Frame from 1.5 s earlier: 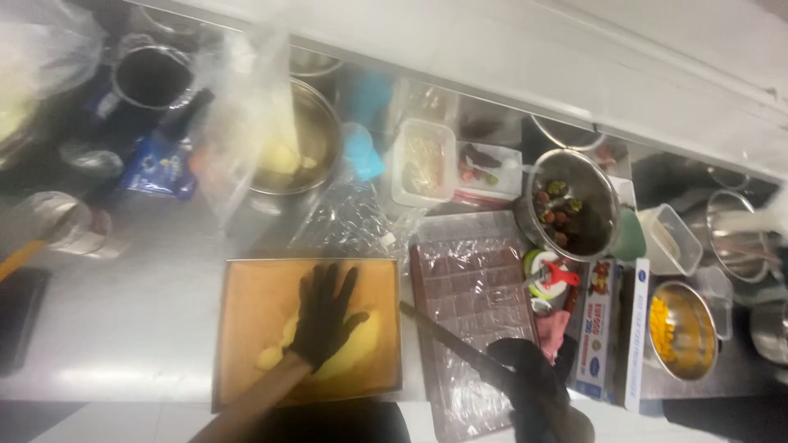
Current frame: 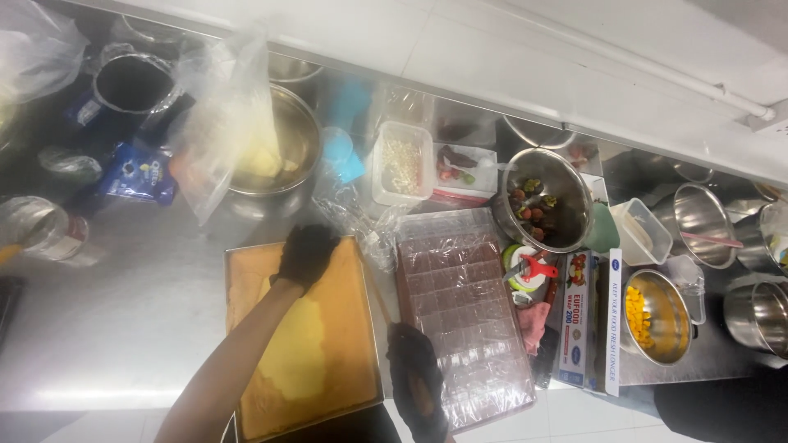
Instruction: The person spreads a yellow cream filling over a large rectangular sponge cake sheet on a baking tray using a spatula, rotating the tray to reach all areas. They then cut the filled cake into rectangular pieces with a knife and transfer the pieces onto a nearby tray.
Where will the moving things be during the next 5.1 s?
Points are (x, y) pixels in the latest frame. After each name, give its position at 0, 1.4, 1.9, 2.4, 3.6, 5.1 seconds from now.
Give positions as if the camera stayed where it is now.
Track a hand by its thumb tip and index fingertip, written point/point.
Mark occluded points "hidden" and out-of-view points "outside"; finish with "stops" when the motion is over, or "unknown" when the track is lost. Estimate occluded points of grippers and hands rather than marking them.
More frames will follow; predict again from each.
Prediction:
long serrated knife: (384, 314) (381, 330) (392, 380) (400, 397) (417, 318) (401, 381)
left hand: (332, 241)/(326, 243) (340, 241)/(345, 243) (340, 246)/(343, 245) (340, 249)/(339, 243) (370, 310)/(372, 304) (357, 266)/(358, 268)
right hand: (394, 355)/(391, 341) (384, 344)/(382, 328) outside/(401, 423) (437, 409)/(434, 391) (457, 357)/(450, 351) (420, 419)/(413, 410)

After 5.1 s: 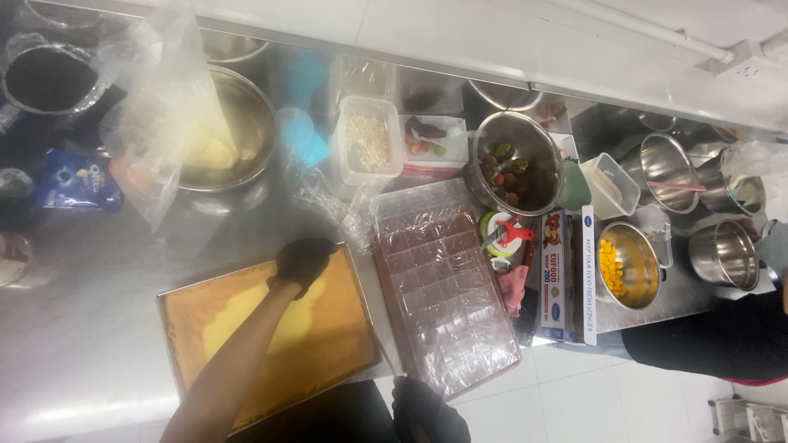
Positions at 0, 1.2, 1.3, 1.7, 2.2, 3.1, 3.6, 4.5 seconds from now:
rectangular sponge cake sheet: (271, 337) (276, 313) (282, 311) (281, 320) (278, 322) (282, 330) (281, 326) (279, 306)
metal baking tray: (270, 338) (276, 314) (283, 312) (282, 321) (278, 323) (282, 331) (281, 327) (280, 307)
long serrated knife: (387, 357) hidden hidden (358, 276) (352, 310) (364, 326) (390, 378) (461, 276)
left hand: (329, 248)/(331, 251) (379, 310)/(374, 301) (375, 328)/(372, 321) (329, 286)/(323, 287) (290, 225)/(290, 227) (292, 229)/(290, 233) (300, 223)/(296, 228) (221, 323)/(224, 321)

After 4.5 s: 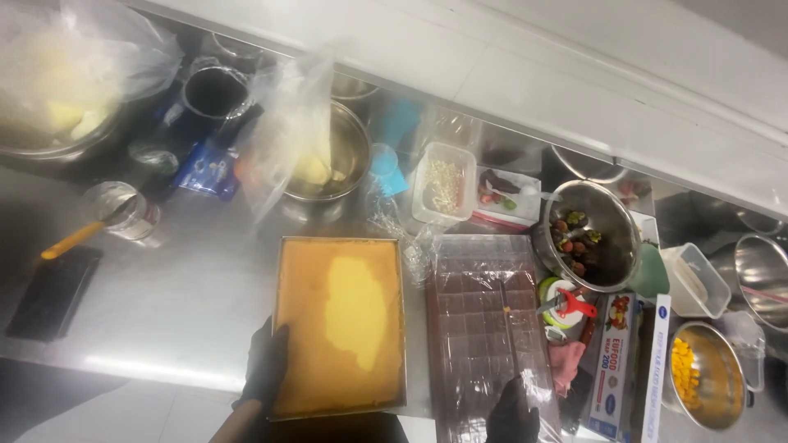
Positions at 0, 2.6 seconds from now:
metal baking tray: (339, 327) (333, 368)
left hand: (288, 326)/(289, 325) (267, 340)/(304, 332)
right hand: (508, 397)/(522, 385) (410, 430)/(401, 417)

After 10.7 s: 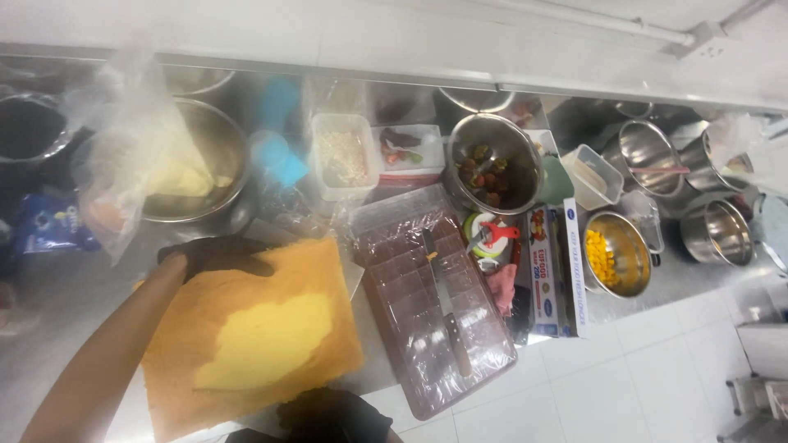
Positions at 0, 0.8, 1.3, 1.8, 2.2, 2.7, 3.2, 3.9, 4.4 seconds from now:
long serrated knife: (445, 302) (451, 291) (380, 291) (360, 292) (353, 294) (355, 298) (356, 303) (352, 291) (349, 285)
left hand: (266, 275)/(275, 250) (349, 303)/(333, 260) (347, 308)/(333, 265) (330, 261)/(321, 235) (333, 245)/(326, 240) stops

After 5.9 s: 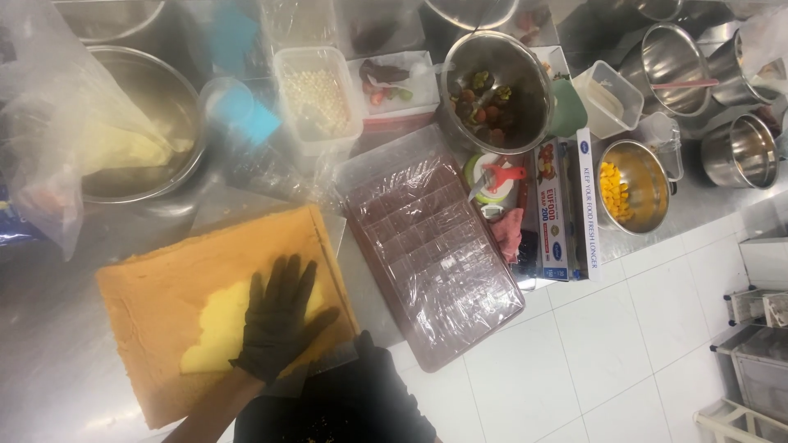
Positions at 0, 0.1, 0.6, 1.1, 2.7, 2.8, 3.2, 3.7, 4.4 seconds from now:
rectangular sponge cake sheet: (227, 310) (227, 309) (229, 309) (232, 308) (223, 303) (223, 303) (217, 299) (220, 290) (227, 294)
long serrated knife: (342, 293) (343, 292) (342, 295) (342, 306) hidden hidden (338, 248) (326, 247) (327, 266)
left hand: (334, 314)/(309, 264) (334, 314)/(309, 265) (335, 312)/(309, 263) (335, 311)/(309, 263) (327, 297)/(297, 248) (326, 295)/(296, 245) (294, 214)/(263, 181) (285, 214)/(266, 184) (287, 216)/(269, 186)
right hand: (369, 368)/(365, 343) (364, 368)/(360, 352) (364, 381)/(370, 358) (363, 395)/(370, 375) unknown

